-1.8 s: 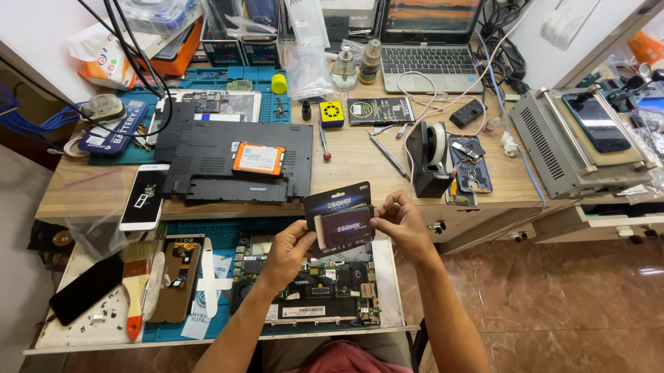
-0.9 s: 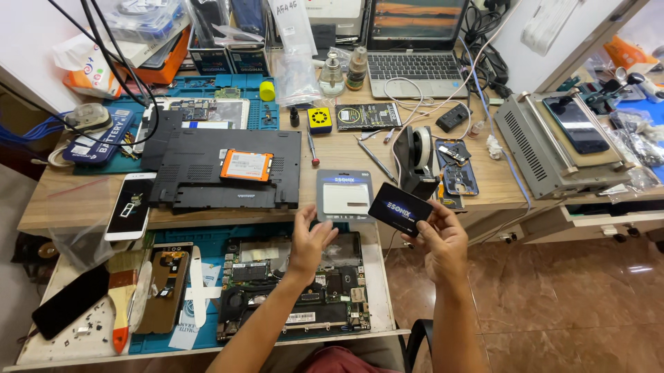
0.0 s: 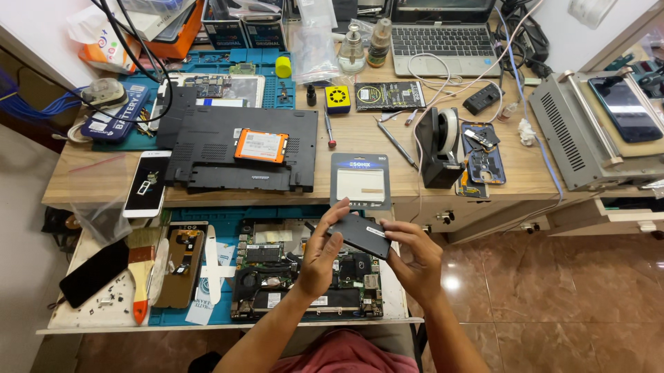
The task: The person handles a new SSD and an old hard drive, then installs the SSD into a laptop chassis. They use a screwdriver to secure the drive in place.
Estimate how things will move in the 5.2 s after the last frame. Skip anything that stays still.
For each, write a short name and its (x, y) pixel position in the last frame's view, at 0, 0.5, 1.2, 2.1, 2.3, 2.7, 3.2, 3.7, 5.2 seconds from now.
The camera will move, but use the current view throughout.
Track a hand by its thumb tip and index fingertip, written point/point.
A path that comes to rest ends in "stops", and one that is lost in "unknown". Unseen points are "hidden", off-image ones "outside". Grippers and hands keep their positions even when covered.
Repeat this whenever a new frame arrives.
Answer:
black 2.5-inch SSD: (361, 234) (363, 237) (361, 240) (354, 242) (353, 243) (350, 238) (346, 234) (334, 239) (348, 241)
left hand: (336, 233)/(346, 208) (337, 239)/(346, 204) (349, 247)/(348, 217) (343, 246)/(347, 239) (343, 246)/(346, 239) (331, 240)/(329, 216) (349, 265)/(327, 209) (338, 252)/(320, 213) (338, 222)/(339, 217)
right hand: (380, 242)/(383, 235) (383, 243)/(387, 235) (408, 250)/(387, 241) (382, 251)/(380, 248) (376, 243)/(378, 236) (375, 241)/(374, 228) (368, 242)/(367, 230) (357, 250)/(352, 242) (358, 262)/(365, 249)

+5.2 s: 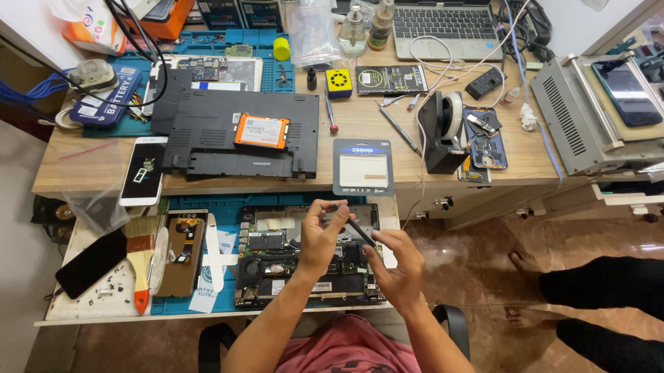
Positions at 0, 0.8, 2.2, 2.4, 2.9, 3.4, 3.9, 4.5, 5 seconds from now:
black 2.5-inch SSD: (356, 227) (354, 226) (320, 185) (316, 187) (333, 187) (328, 223) (361, 162) (354, 159) (364, 158)
orange drive with white label: (261, 132) (261, 132) (261, 132) (261, 132) (261, 132) (261, 132) (261, 132) (259, 130) (303, 157)
left hand: (345, 209)/(345, 203) (336, 207)/(341, 202) (334, 212)/(331, 209) (331, 211)/(328, 208) (313, 193)/(309, 183) (343, 206)/(336, 184) (272, 152)/(263, 111) (265, 154)/(260, 112) (306, 182)/(310, 129)
right hand: (366, 248)/(374, 235) (367, 238)/(377, 215) (339, 212)/(337, 187) (332, 227)/(332, 191) (373, 180)/(345, 195) (350, 219)/(343, 185) (383, 165)/(390, 148) (369, 167)/(376, 151) (321, 164)/(318, 157)

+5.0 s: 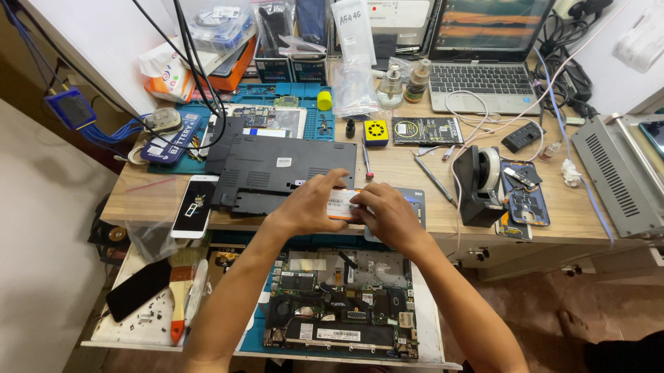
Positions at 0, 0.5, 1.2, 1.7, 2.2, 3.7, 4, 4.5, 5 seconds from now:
orange drive with white label: (341, 204) (350, 216) (362, 233) (358, 248) (359, 248) (370, 253) (367, 252) (355, 236) (356, 237)
left hand: (343, 228)/(349, 178) (353, 240)/(350, 189) (376, 255)/(349, 206) (356, 243)/(353, 229) (356, 242)/(353, 230) (385, 246)/(373, 234) (385, 244)/(371, 234) (373, 239)/(348, 207) (371, 239)/(348, 206)
right hand: (357, 211)/(355, 205) (399, 175)/(404, 175) (381, 240)/(382, 237) (380, 251)/(378, 238) (385, 249)/(386, 246) (384, 246)/(384, 245) (389, 243)/(389, 238) (375, 257)/(375, 244) (377, 257)/(377, 247)

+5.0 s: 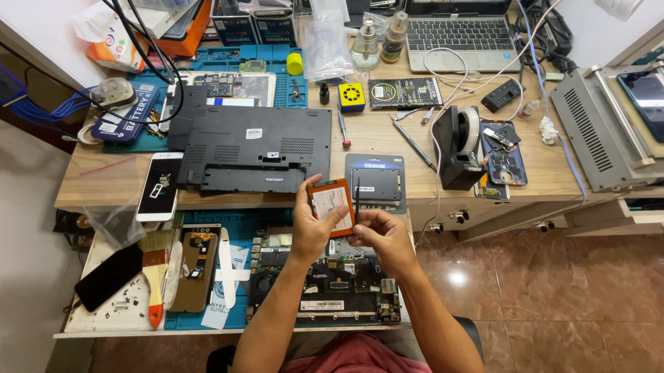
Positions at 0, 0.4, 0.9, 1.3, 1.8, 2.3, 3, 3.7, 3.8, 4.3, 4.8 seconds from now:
orange drive with white label: (332, 208) (354, 228) (361, 220) (372, 214) (372, 215) (372, 215) (381, 208) (382, 208) (384, 207) (384, 208) (399, 196)
thin black U-shaped drive bracket: (356, 216) (348, 237) (348, 221) (352, 209) (352, 204) (350, 203) (352, 198) (352, 202) (354, 203) (354, 207) (358, 214)
left hand: (347, 209)/(322, 177) (346, 203)/(353, 207) (347, 207)/(348, 195) (345, 209)/(349, 208) (342, 207)/(349, 209) (340, 204)/(348, 206) (353, 213)/(350, 191) (362, 220)/(353, 188) (363, 225)/(355, 189) (366, 232)/(357, 190) (359, 237)/(351, 191)
right hand: (355, 227)/(355, 217) (356, 225)/(359, 218) (364, 217)/(369, 214) (374, 212)/(385, 213) (376, 214)/(386, 216) (371, 216)/(384, 219) (384, 208)/(396, 213) (385, 207)/(394, 210) (388, 205)/(397, 209) (384, 201)/(396, 215) (402, 196)/(417, 191)

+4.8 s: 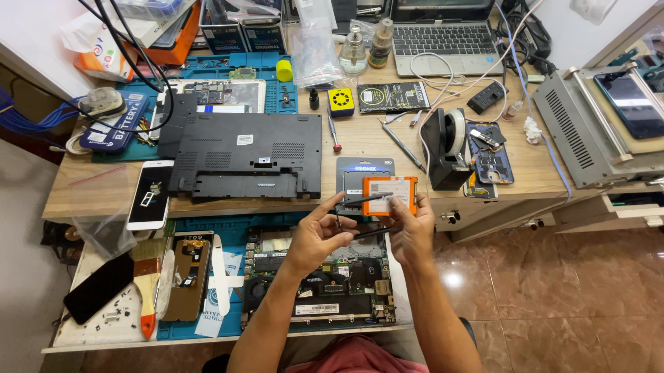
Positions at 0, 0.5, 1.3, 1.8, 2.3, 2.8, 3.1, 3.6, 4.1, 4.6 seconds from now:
black 2.5-inch SSD: (355, 188) (355, 188) (355, 188) (367, 190) (369, 182) (364, 202) (356, 216) stops
orange drive with white label: (390, 196) (317, 145) (295, 139) stops
thin black U-shaped drive bracket: (351, 216) (336, 221) (338, 232) (333, 213) (331, 210) (329, 216) (331, 213) (339, 209) (342, 206) (345, 207)
left hand: (352, 238)/(343, 193) (332, 241)/(326, 194) (334, 241)/(331, 199) (321, 226)/(319, 192) (318, 223)/(316, 193) (319, 221)/(321, 195) (321, 221)/(321, 196) (327, 221)/(326, 195) (330, 222)/(332, 197) (324, 218)/(335, 202)
right hand: (393, 196)/(407, 191) (326, 144)/(332, 121) (329, 142)/(332, 121) (382, 204)/(379, 175) (381, 203)/(376, 166) (378, 222)/(379, 188) (370, 237)/(367, 204) (366, 236)/(364, 203) (366, 232)/(367, 204) (367, 228)/(370, 211)

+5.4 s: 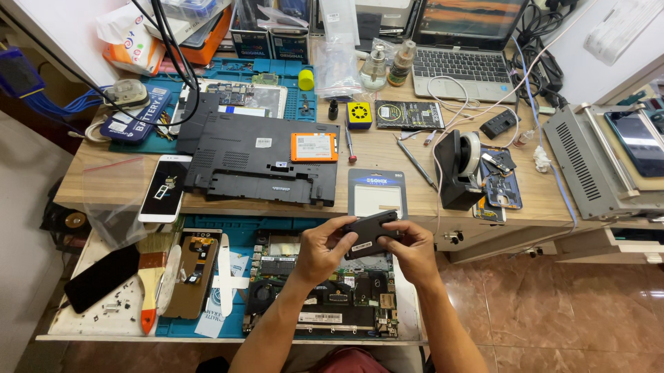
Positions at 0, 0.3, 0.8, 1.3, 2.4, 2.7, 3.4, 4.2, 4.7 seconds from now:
black 2.5-inch SSD: (369, 235) (367, 239) (362, 241) (363, 235) (342, 211) (339, 210) (345, 217) (346, 223) (376, 251)
thin black U-shaped drive bracket: (362, 224) (362, 227) (362, 236) (372, 232) (367, 218) (363, 216) (366, 215) (371, 220) (381, 225)
left hand: (354, 235)/(357, 220) (352, 237)/(354, 227) (363, 236)/(371, 223) (358, 230)/(358, 206) (356, 223)/(334, 200) (351, 219)/(329, 200) (360, 229)/(343, 207) (365, 234)/(358, 223) (374, 243)/(379, 244)
right hand: (379, 239)/(385, 225) (376, 241)/(382, 227) (359, 249)/(366, 248) (380, 236)/(392, 207) (376, 232)/(381, 213) (368, 237)/(370, 222) (379, 234)/(387, 226) (385, 232)/(389, 225) (384, 239)/(382, 219)

